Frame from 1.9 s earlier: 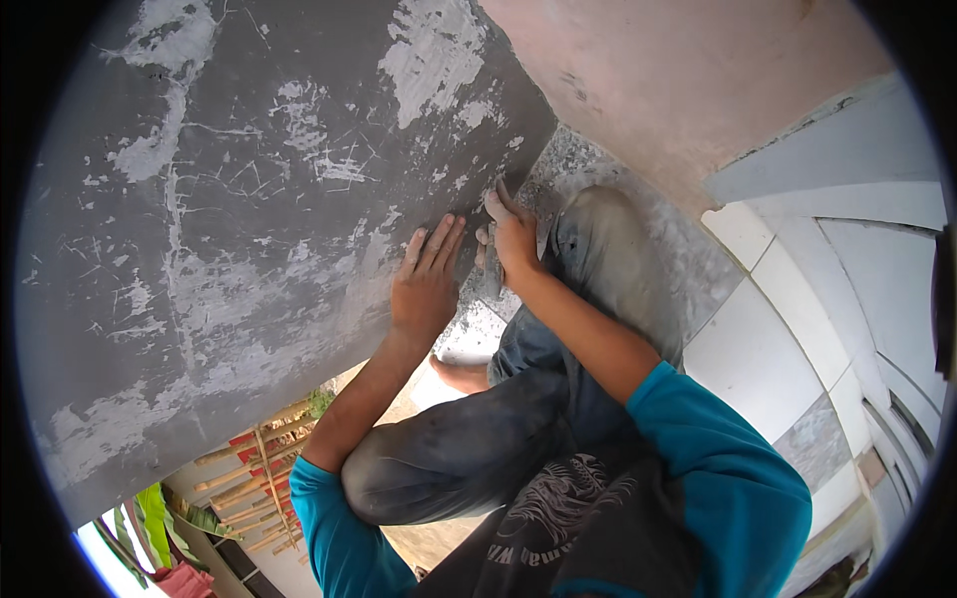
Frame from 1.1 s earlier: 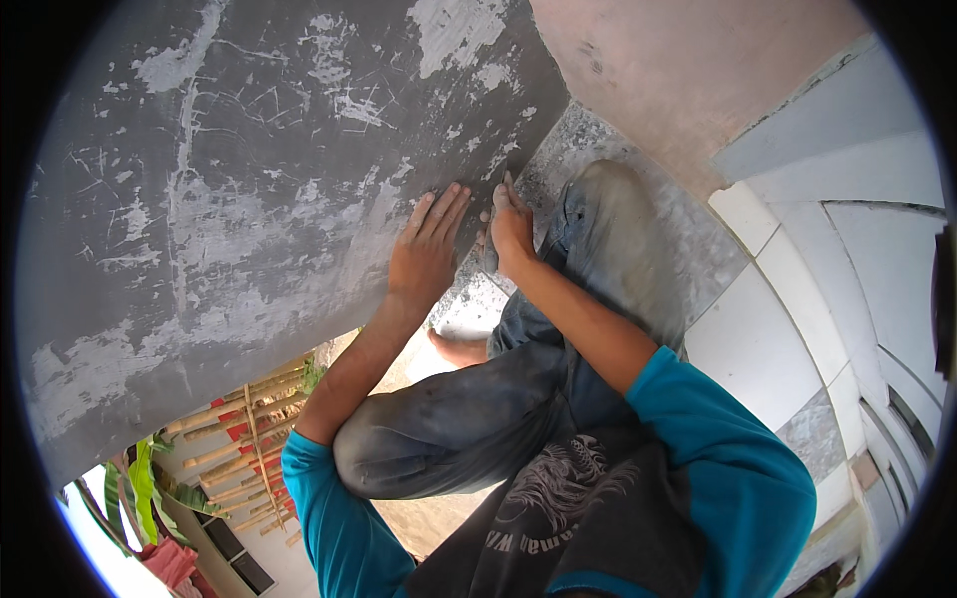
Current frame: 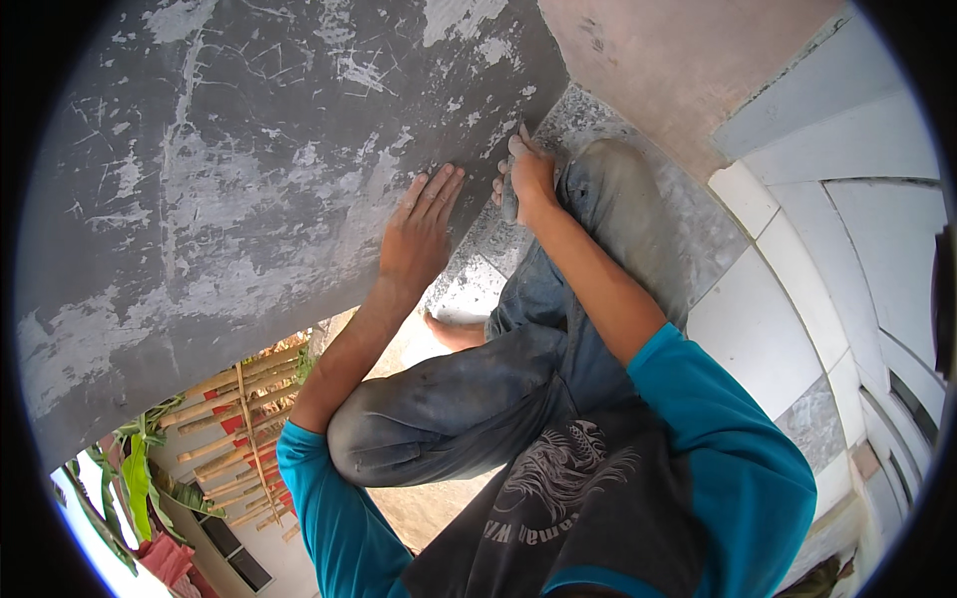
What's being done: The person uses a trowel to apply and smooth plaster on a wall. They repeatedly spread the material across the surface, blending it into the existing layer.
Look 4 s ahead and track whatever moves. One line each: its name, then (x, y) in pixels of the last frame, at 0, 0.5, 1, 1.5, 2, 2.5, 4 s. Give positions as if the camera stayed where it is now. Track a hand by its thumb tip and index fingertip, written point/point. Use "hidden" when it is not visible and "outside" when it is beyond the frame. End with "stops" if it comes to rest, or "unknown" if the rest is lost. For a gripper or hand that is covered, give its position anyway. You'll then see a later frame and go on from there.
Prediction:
small metal trowel with blue-gray handle: (510, 176) (508, 176) (508, 175) (512, 170) (525, 158) (698, 187) hidden
left hand: (443, 229)/(459, 177) (442, 226)/(453, 169) (442, 226)/(453, 166) (451, 208)/(457, 147) (452, 211)/(457, 150) (452, 209)/(435, 142) (501, 281)/(509, 224)
right hand: (514, 139)/(521, 123) (512, 142)/(517, 123) (505, 144)/(510, 126) (511, 138)/(517, 123) (529, 125)/(535, 111) (695, 161)/(700, 113) unknown

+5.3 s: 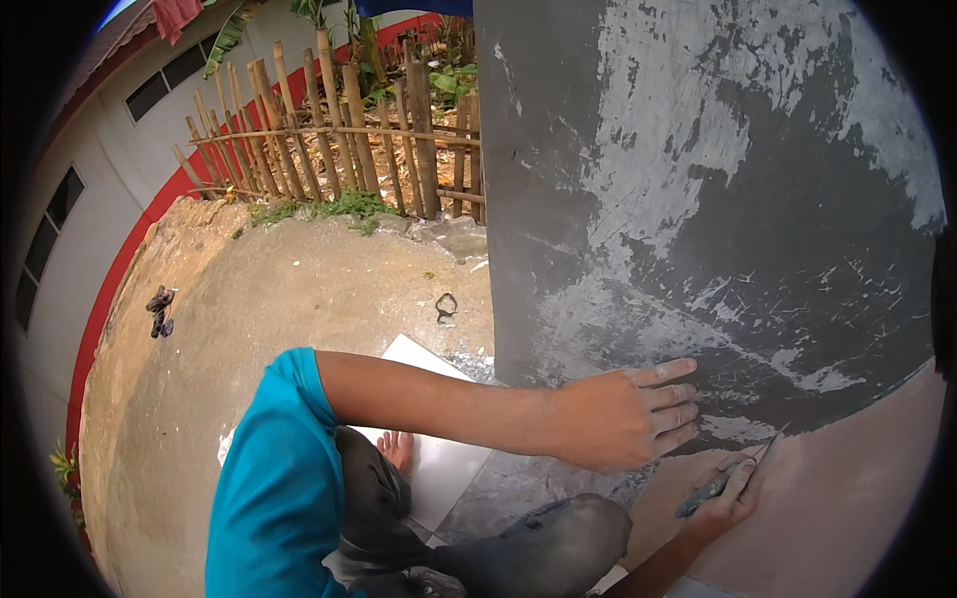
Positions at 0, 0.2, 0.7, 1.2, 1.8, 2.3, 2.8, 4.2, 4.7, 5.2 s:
small metal trowel with blue-gray handle: (728, 477) (744, 476) (793, 318) (669, 323) (654, 334) (638, 352) (675, 371) (736, 351) (659, 360) (746, 331)
left hand: (646, 450)/(687, 426) (756, 363)/(802, 307) (689, 260)/(730, 185) (640, 307)/(709, 220) (615, 292)/(712, 222) (618, 272)/(706, 231) (630, 308)/(710, 232) (639, 319)/(717, 254) (651, 323)/(715, 243) (644, 306)/(705, 214)
right hand: (750, 465)/(769, 440) (771, 462)/(809, 435) (774, 322)/(827, 274) (690, 319)/(756, 281) (650, 334)/(710, 308) (664, 336)/(728, 313) (687, 347)/(743, 335) (711, 348)/(765, 338) (695, 334)/(754, 308) (707, 333)/(758, 316)

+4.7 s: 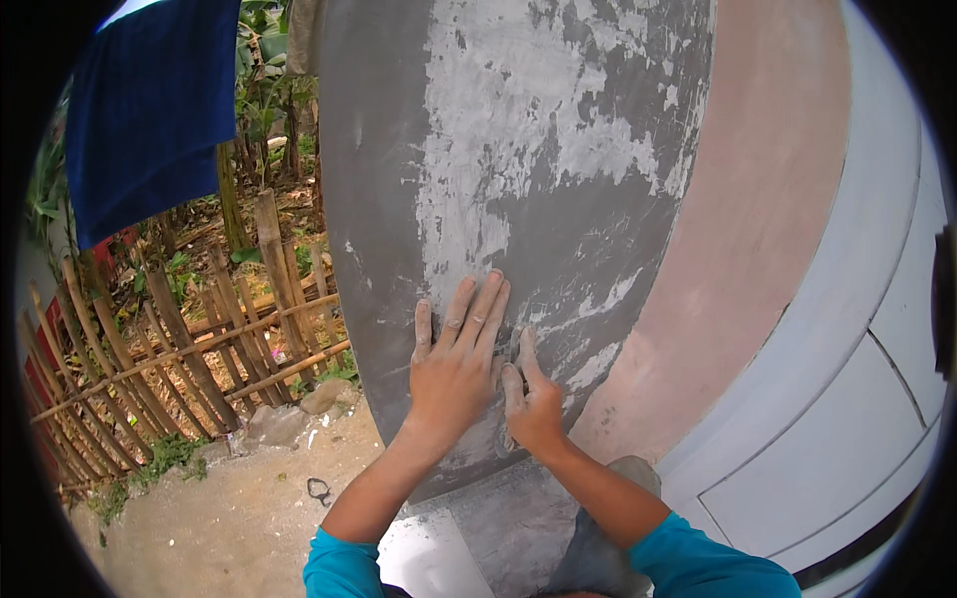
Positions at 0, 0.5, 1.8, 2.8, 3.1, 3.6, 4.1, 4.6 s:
small metal trowel with blue-gray handle: (519, 377) (550, 317) (531, 322) (560, 345) (565, 346) (556, 373) (605, 343) (606, 352)
left hand: (495, 363)/(502, 288) (482, 358)/(488, 277) (474, 356)/(488, 270) (496, 372)/(514, 300) (505, 383)/(524, 310) (503, 386)/(527, 318) (507, 394)/(527, 321) (510, 393)/(533, 323)
right hand: (526, 345)/(546, 301) (530, 338)/(549, 303) (515, 345)/(531, 304) (551, 329)/(567, 303) (560, 326)/(576, 305) (563, 328)/(583, 312) (613, 307)/(627, 294) (611, 313)/(624, 306)

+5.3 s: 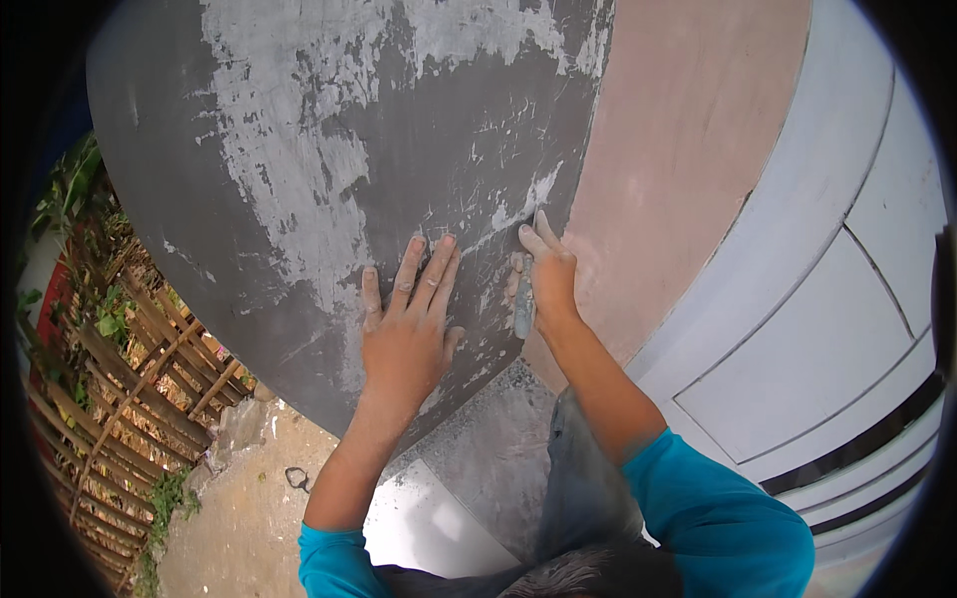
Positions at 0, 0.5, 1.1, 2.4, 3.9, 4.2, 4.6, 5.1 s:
small metal trowel with blue-gray handle: (526, 274) (531, 275) (537, 265) (552, 245) (605, 170) (523, 276) (516, 249) (513, 245)
right hand: (527, 223)/(540, 211) (530, 224)/(543, 211) (534, 223)/(547, 207) (546, 207)/(557, 198) (592, 134)/(599, 114) (522, 252)/(530, 239) (525, 219)/(527, 212) (520, 217)/(521, 213)

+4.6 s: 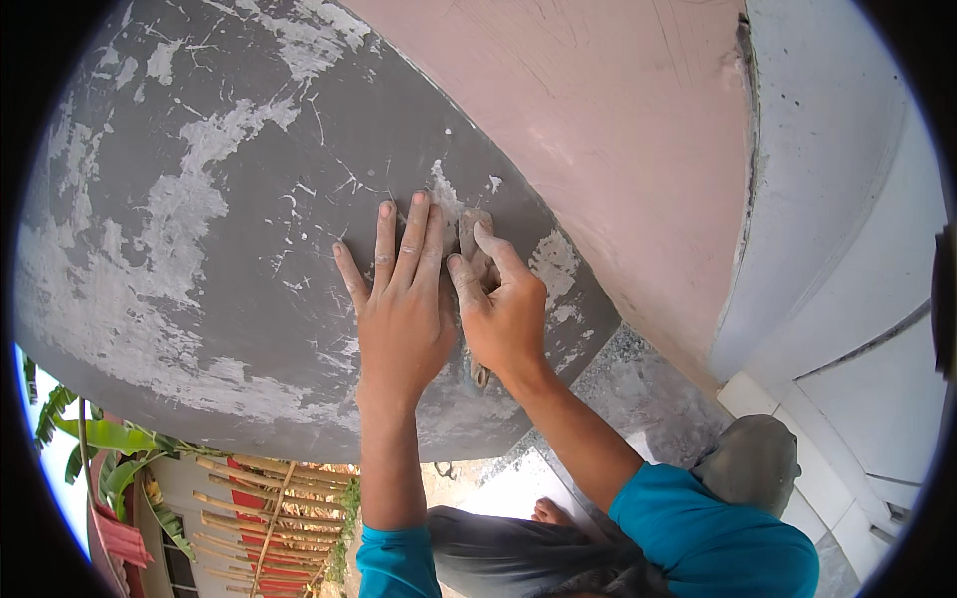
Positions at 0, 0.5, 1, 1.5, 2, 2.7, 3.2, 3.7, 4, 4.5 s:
small metal trowel with blue-gray handle: (476, 277) (479, 267) (474, 267) (481, 266) (491, 264) (496, 265) (490, 279) (490, 282) (497, 278) (491, 289)
left hand: (426, 282)/(431, 210) (430, 293)/(422, 230) (442, 296)/(433, 237) (449, 295)/(438, 236) (456, 312)/(440, 239) (451, 319)/(451, 245) (466, 312)/(455, 239) stops
right hand: (464, 240)/(484, 213) (461, 237)/(483, 214) (469, 221)/(488, 198) (478, 222)/(496, 197) (480, 226)/(501, 202) (484, 231)/(504, 209) (484, 234)/(506, 211) (489, 233)/(512, 211) (497, 227)/(519, 206) (497, 236)/(520, 212)

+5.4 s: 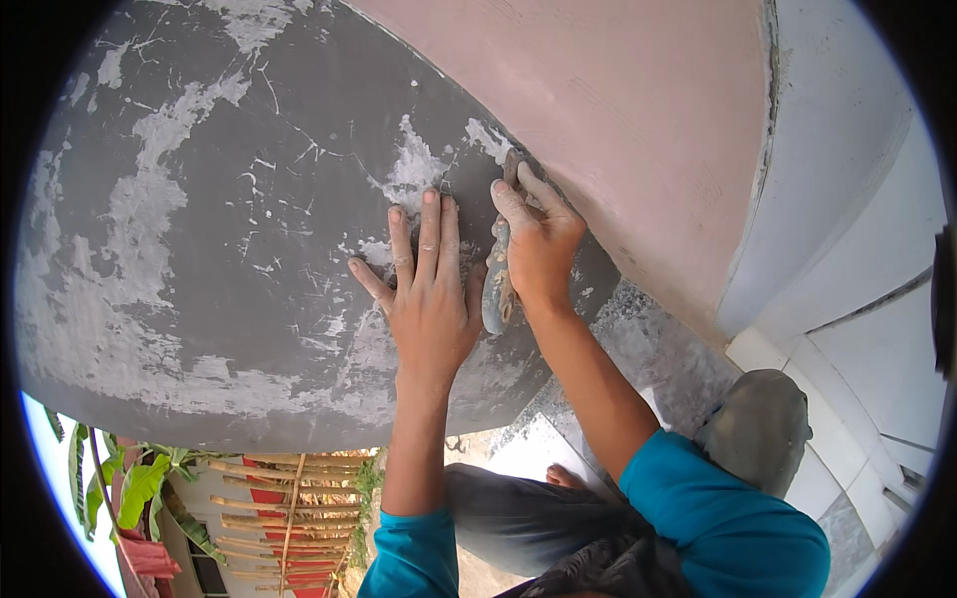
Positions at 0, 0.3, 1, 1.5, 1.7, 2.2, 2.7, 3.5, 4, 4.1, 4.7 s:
small metal trowel with blue-gray handle: (501, 239) (500, 242) (504, 249) (495, 263) (493, 260) (511, 251) (522, 251) (530, 216) (555, 175) (564, 203) (565, 229)
left hand: (466, 268)/(443, 206) (470, 267)/(444, 205) (473, 266)/(447, 202) (472, 266)/(448, 201) (470, 270)/(445, 205) (479, 270)/(448, 204) (479, 272)/(449, 204) (479, 275)/(455, 210) (498, 259)/(478, 193) stops
right hand: (488, 194)/(510, 174) (490, 196)/(511, 177) (501, 195)/(521, 175) (492, 208)/(511, 187) (492, 213)/(510, 194) (505, 203)/(519, 184) (512, 207)/(526, 194) (518, 208)/(547, 175) (558, 188)/(564, 176) (563, 201)/(568, 193) (557, 202)/(563, 222)

